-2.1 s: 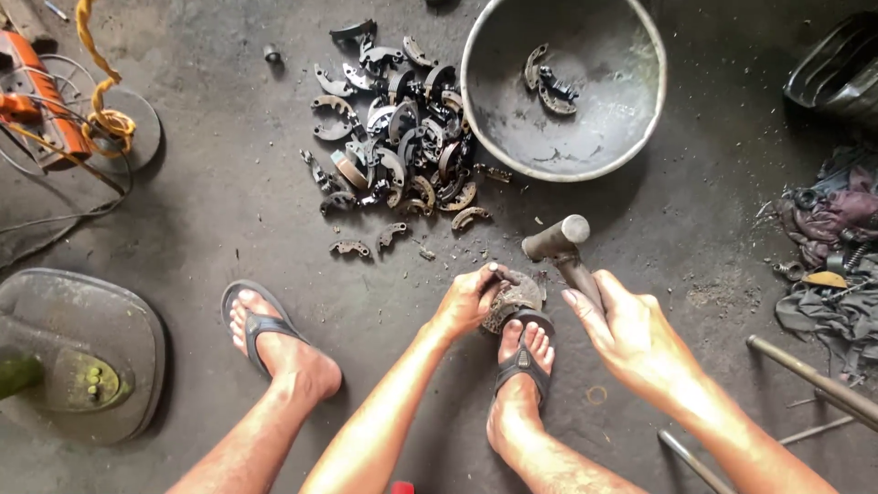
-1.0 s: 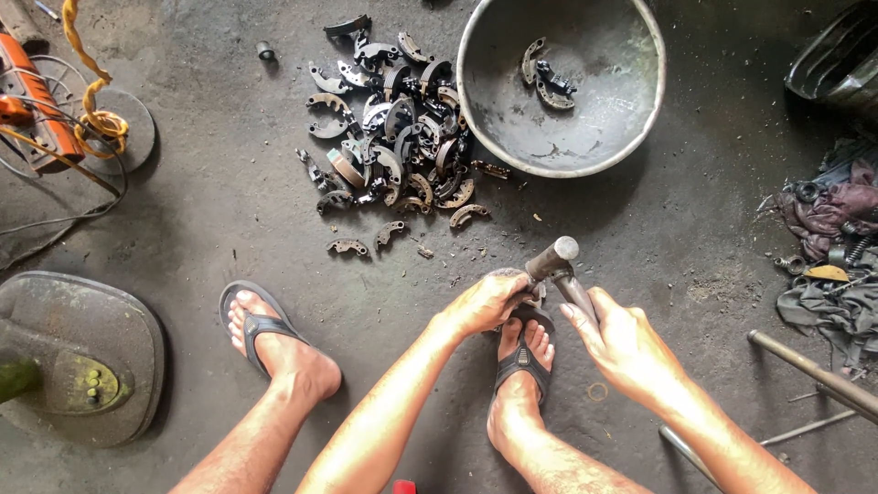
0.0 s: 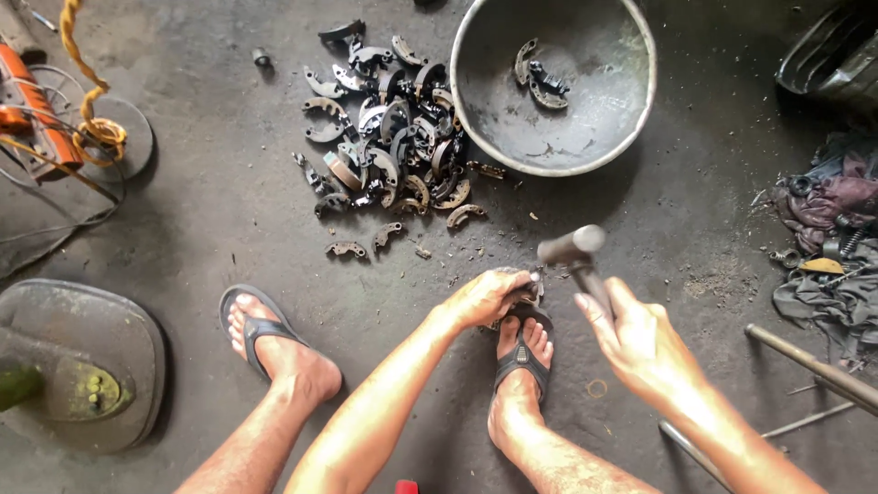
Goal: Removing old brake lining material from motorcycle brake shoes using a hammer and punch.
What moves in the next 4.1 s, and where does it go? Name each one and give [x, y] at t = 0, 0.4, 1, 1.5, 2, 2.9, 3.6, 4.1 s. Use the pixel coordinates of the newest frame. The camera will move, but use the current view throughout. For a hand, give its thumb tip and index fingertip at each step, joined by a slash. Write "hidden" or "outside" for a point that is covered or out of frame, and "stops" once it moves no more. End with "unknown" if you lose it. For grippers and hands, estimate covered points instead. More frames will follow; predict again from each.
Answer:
metal hammer: [584, 273] [578, 267] [598, 252] [558, 306] [600, 276] [599, 283] stops
metal punch: [530, 280] [527, 275] [529, 277] [522, 301] [534, 275] [547, 283] stops
right hand: [577, 306]/[598, 312] [584, 278]/[597, 281] [585, 283]/[604, 292] [562, 321]/[583, 321] [601, 299]/[613, 314] [597, 305]/[609, 320] stops

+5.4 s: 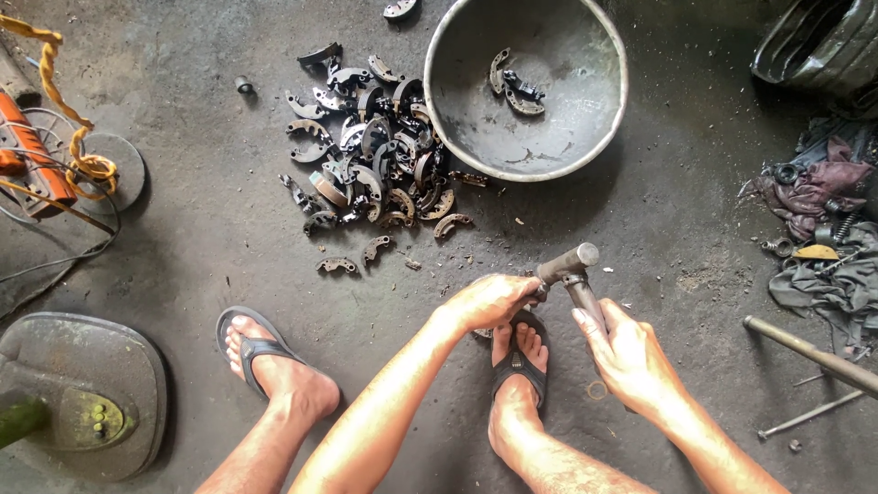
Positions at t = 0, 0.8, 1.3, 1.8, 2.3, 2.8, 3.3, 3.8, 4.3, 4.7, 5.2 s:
metal hammer: [580, 292] [586, 307] [581, 292] [580, 272] [590, 259] [575, 287] [605, 268] [600, 286] stops
metal punch: [539, 288] [535, 284] [532, 281] [531, 277] [532, 276] [531, 283] [518, 287] [468, 278] [479, 300] [487, 318] [494, 319]
curved brake shoe: [525, 303] [525, 303] [525, 303] [525, 303] [525, 303] [525, 303] [525, 303] [525, 303] [522, 312] [519, 317] [530, 329]
left hand: [529, 304]/[532, 294] [533, 305]/[548, 293] [529, 301]/[533, 292] [525, 296]/[534, 279] [527, 296]/[536, 280] [530, 301]/[542, 286] [511, 303]/[520, 288] [470, 291]/[475, 286] [507, 312]/[513, 293] [500, 327]/[486, 305] [507, 325]/[496, 311]
right hand: [580, 315]/[595, 329] [582, 334]/[595, 345] [581, 314]/[600, 323] [588, 280]/[599, 290] [576, 290]/[593, 300] [571, 305]/[588, 307] [589, 301]/[605, 301] [596, 301]/[615, 301] [594, 290]/[609, 299] [594, 295]/[610, 303] [590, 293]/[604, 297]

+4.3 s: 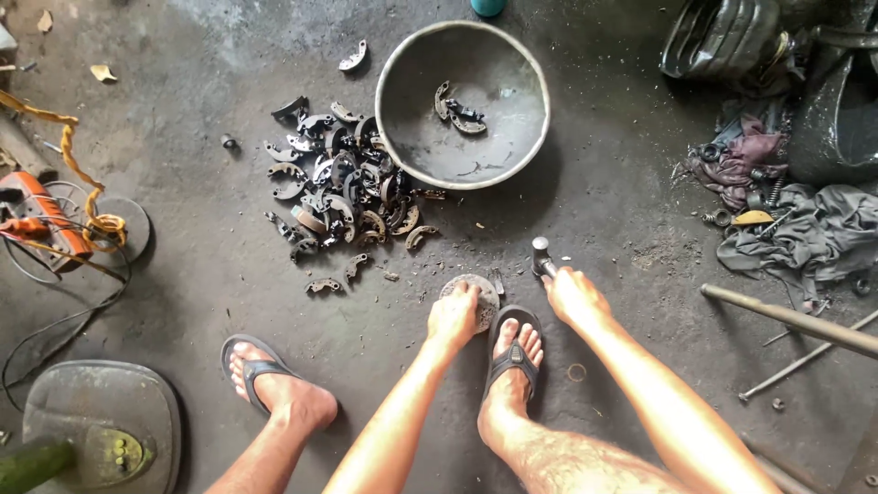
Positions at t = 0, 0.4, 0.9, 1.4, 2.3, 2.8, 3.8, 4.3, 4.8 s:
metal hammer: [549, 268] [552, 271] [548, 270] [549, 271] [476, 301] [469, 321] [484, 298] [464, 326] [479, 303]
metal punch: [441, 301] [452, 317] [459, 317] [449, 315] [443, 322] [440, 329] [441, 329] [428, 332] [405, 309]
curved brake shoe: [466, 298] [475, 309] [490, 322] [476, 305] stops
left hand: [471, 310]/[474, 292] [464, 324]/[449, 304] [471, 321]/[460, 310] [461, 319]/[451, 311] [454, 319]/[445, 318] [453, 325]/[444, 321] [453, 327]/[447, 325] [441, 328]/[436, 327] [406, 310]/[417, 307]
right hand: [545, 279]/[563, 286] [547, 284]/[566, 291] [543, 282]/[558, 285] [543, 285]/[564, 291] [474, 324]/[489, 310] [475, 333]/[490, 321] [481, 316]/[497, 318] [474, 335]/[489, 328] [475, 320]/[486, 317]

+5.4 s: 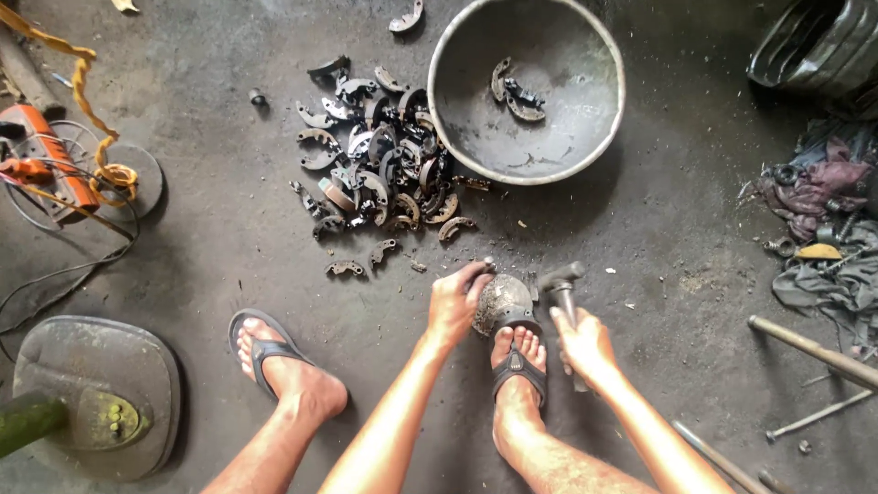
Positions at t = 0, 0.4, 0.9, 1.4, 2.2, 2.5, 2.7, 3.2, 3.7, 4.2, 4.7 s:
metal hammer: [564, 298] [572, 302] [573, 302] [580, 296] [585, 267] [578, 269] [590, 255] [558, 281] [543, 285] [551, 293] [553, 257]
metal punch: [484, 268] [534, 289] [533, 287] [537, 286] [530, 284] [510, 285] [507, 283] [515, 288] [509, 292] stops
left hand: [487, 276]/[486, 264] [529, 300]/[535, 285] [533, 299]/[536, 282] [535, 300]/[537, 282] [527, 299]/[532, 281] [512, 296]/[516, 283] [511, 292]/[512, 277] [522, 303]/[519, 290] [512, 305]/[508, 295] [510, 304]/[515, 287] [508, 297]/[511, 279]
right hand: [551, 313]/[553, 325] [563, 312]/[576, 326] [563, 313]/[578, 323] [572, 308]/[586, 316] [575, 298]/[596, 303] [570, 299]/[591, 300] [583, 277]/[605, 290] [554, 303]/[573, 313] [542, 311]/[566, 313] [550, 303]/[567, 291] [543, 289]/[566, 294]

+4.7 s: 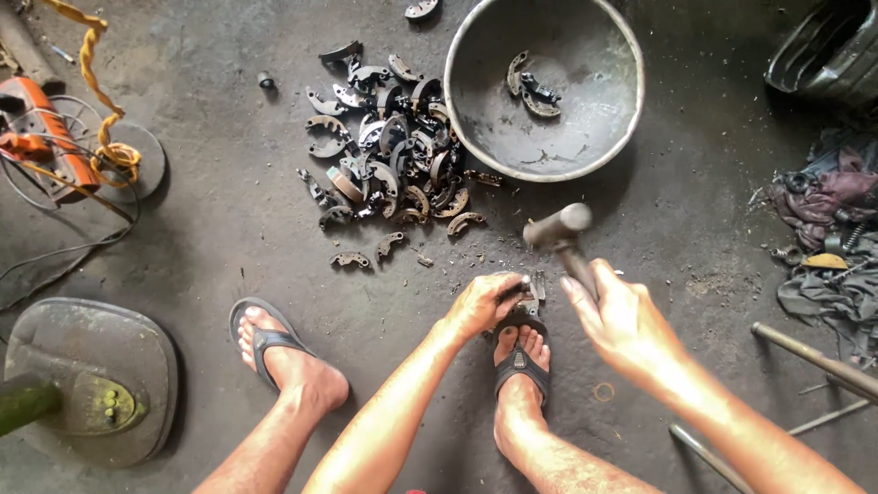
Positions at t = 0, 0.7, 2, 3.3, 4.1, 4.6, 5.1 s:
metal hammer: [573, 259] [571, 276] [555, 286] [553, 315] [536, 308] [514, 291] [508, 283]
metal punch: [519, 285] [510, 288] [493, 296] [493, 308] [488, 304] stops
left hand: [521, 296]/[524, 278] [516, 299]/[516, 289] [505, 301]/[503, 290] [502, 315]/[502, 306] [507, 307]/[501, 297] [503, 304]/[500, 297] [500, 302]/[499, 293]
right hand: [563, 291]/[585, 297] [572, 300]/[590, 304] [555, 312]/[574, 311] [556, 350]/[576, 344] [540, 336]/[559, 330] [521, 324]/[541, 317] [509, 311]/[523, 299]

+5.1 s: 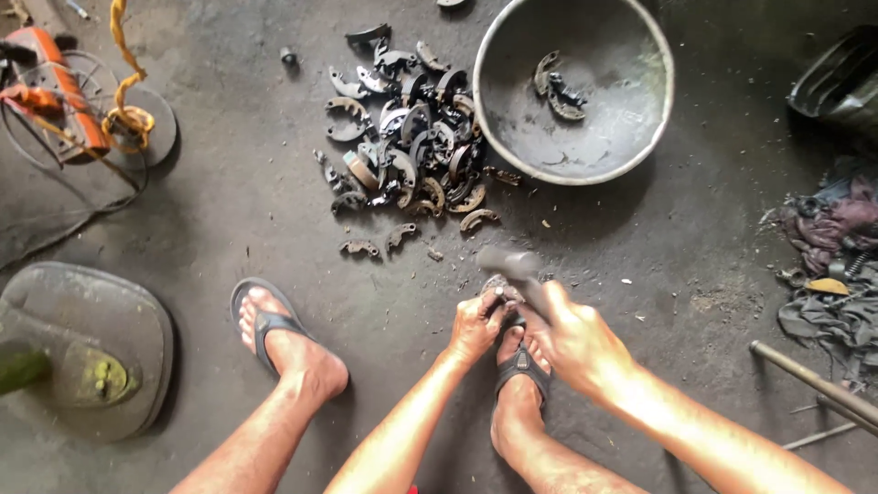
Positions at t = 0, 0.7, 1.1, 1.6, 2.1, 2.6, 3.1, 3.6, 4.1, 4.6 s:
metal hammer: [530, 285] [524, 301] [553, 278] [564, 287] [566, 279] [570, 272] [601, 286] [603, 283] [606, 272] [606, 268]
metal punch: [495, 298] [494, 305] [491, 299] [520, 290] [525, 287] [524, 284] [477, 287] [505, 320] [514, 334] [510, 327]
curved brake shoe: [528, 316] [528, 316] [528, 316] [528, 316] [528, 316] [528, 316] [528, 316] [537, 320] [546, 324] [550, 324]
left hand: [508, 303]/[509, 294] [506, 307]/[501, 303] [513, 300]/[511, 293] [528, 298]/[529, 288] [535, 295]/[535, 286] [524, 299]/[528, 287] [483, 297]/[480, 292] [509, 328]/[506, 315] [507, 335]/[506, 329] [511, 328]/[506, 326]
right hand: [530, 313]/[543, 302] [524, 318]/[539, 297] [551, 308]/[570, 302] [562, 311]/[577, 310] [568, 299]/[585, 300] [562, 298]/[584, 305] [595, 299]/[612, 304] [599, 293]/[613, 305] [605, 286]/[616, 294] [603, 282]/[615, 291]

